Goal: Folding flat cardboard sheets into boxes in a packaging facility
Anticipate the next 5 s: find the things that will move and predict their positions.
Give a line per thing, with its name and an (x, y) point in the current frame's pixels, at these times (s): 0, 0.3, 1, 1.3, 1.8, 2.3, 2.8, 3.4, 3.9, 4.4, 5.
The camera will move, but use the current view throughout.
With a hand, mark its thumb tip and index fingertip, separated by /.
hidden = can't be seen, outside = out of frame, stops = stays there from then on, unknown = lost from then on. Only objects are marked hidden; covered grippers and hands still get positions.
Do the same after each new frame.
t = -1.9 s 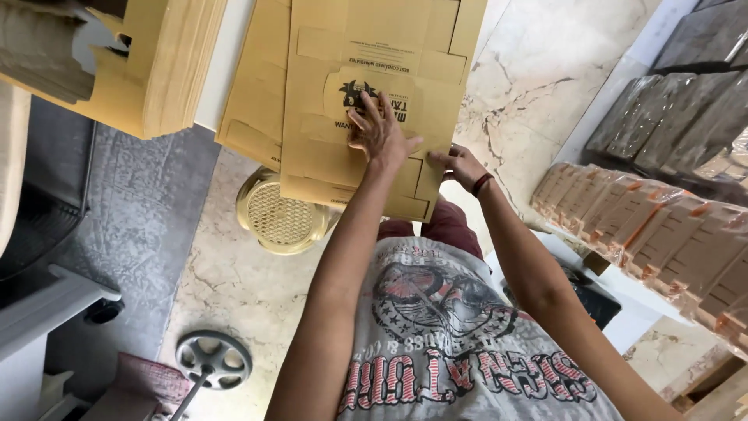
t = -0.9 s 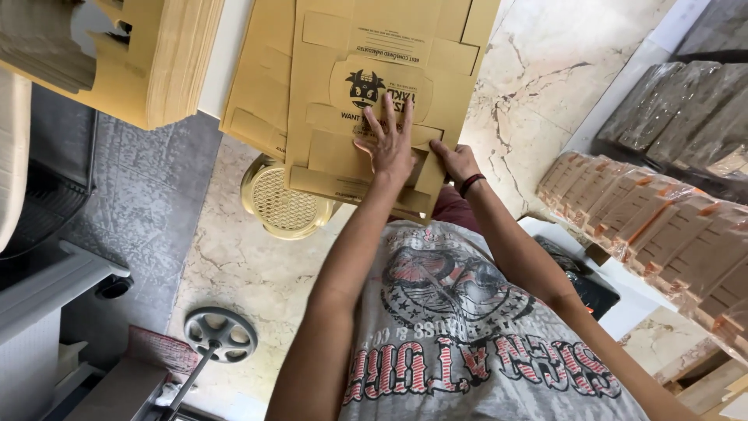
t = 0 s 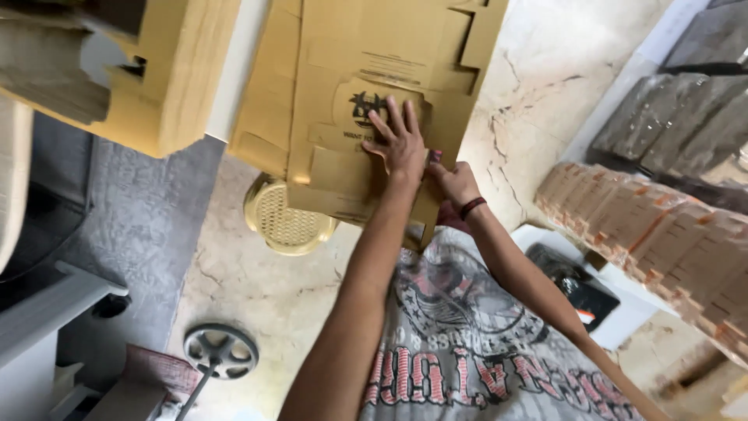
printed die-cut cardboard sheets: (386, 88) (389, 89) (407, 52) (435, 69) (464, 49) (385, 100) (381, 55) (373, 52) (375, 47) (378, 43) (389, 54)
left hand: (424, 144)/(408, 96) (401, 140)/(414, 100) outside outside (369, 61)/(368, 47) (358, 199)/(370, 184) (413, 176)/(413, 172) (449, 126)/(451, 148) outside outside (447, 19)/outside
right hand: (425, 157)/(432, 167) (432, 156)/(434, 173) (413, 169)/(421, 172) (448, 187)/(453, 183) (588, 140)/(581, 126) outside outside outside outside outside (488, 20)/(488, 25)

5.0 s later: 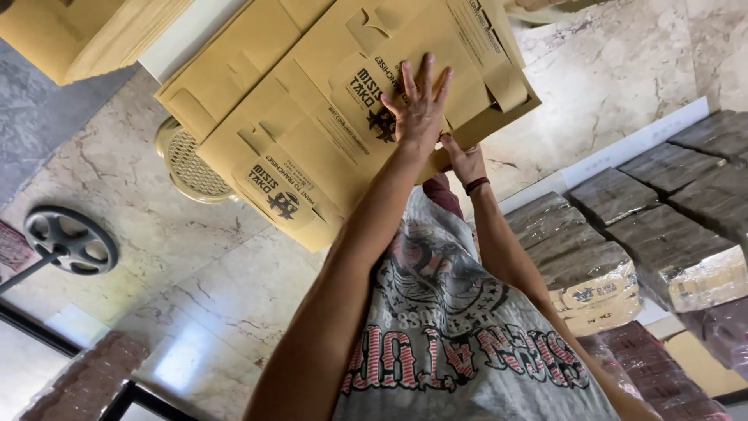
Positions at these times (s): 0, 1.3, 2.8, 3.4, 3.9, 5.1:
printed die-cut cardboard sheets: (356, 111) (355, 95) (350, 106) (351, 93) (354, 97) (335, 98)
left hand: (416, 114)/(450, 66) (385, 94)/(445, 78) (486, 130)/(496, 103) (492, 142)/(486, 121) (478, 148)/(477, 125) (532, 121)/(513, 44)
right hand: (444, 137)/(444, 136) (442, 135)/(444, 139) (562, 72)/(539, 79) (528, 61)/(532, 68) (516, 45)/(520, 54) outside

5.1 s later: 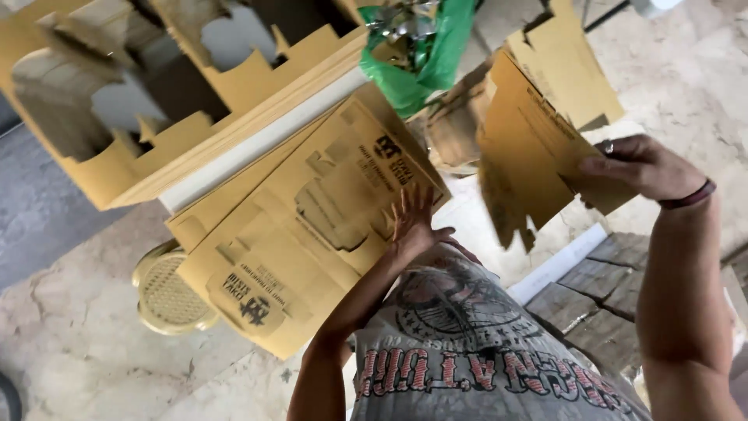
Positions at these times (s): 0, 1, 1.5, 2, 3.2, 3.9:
printed die-cut cardboard sheets: (310, 222) (321, 215) (321, 215) (321, 215) (324, 219) (319, 233)
cut-out cardboard box blanks: (540, 152) (557, 73) (545, 77) (525, 105) hidden hidden
left hand: (456, 232)/(433, 185) (515, 84)/(481, 59) (498, 92)/(478, 73) (353, 309)/(355, 311) (314, 263)/(290, 230) (349, 272)/(304, 237)
right hand: (586, 169)/(589, 177) (593, 116)/(603, 82) (589, 124)/(599, 92) (461, 222)/(458, 223) (340, 275)/(351, 284) (335, 297)/(335, 305)

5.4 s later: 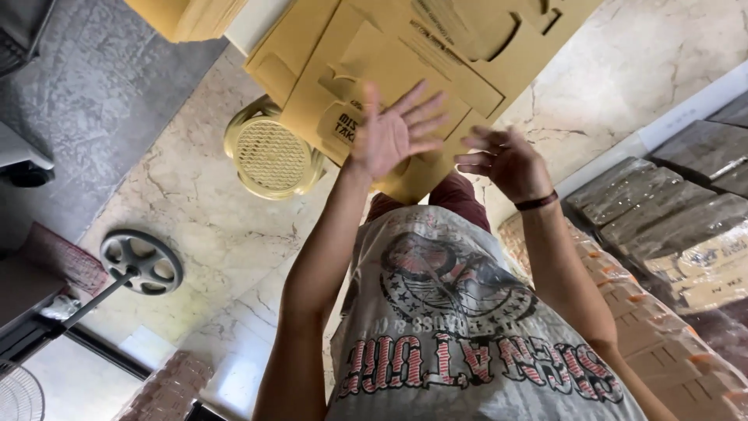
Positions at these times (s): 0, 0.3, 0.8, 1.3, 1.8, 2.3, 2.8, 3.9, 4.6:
printed die-cut cardboard sheets: (432, 64) (432, 64) (432, 64) (421, 74) (417, 81) (417, 60) (429, 40) (436, 13) (450, 11)
left hand: (393, 87)/(423, 78) (364, 111)/(411, 99) (412, 153)/(407, 127) (422, 160)/(427, 100) (404, 146)/(432, 102) (395, 133)/(424, 92) (431, 195)/(395, 137) (426, 191)/(411, 140) (341, 152)/(310, 163)
right hand: (501, 139)/(471, 134) (465, 151)/(456, 131) (470, 135)/(472, 140) (445, 148)/(445, 161) (421, 161)/(425, 167) (414, 141)/(420, 141) (422, 144)/(424, 158) outside outside

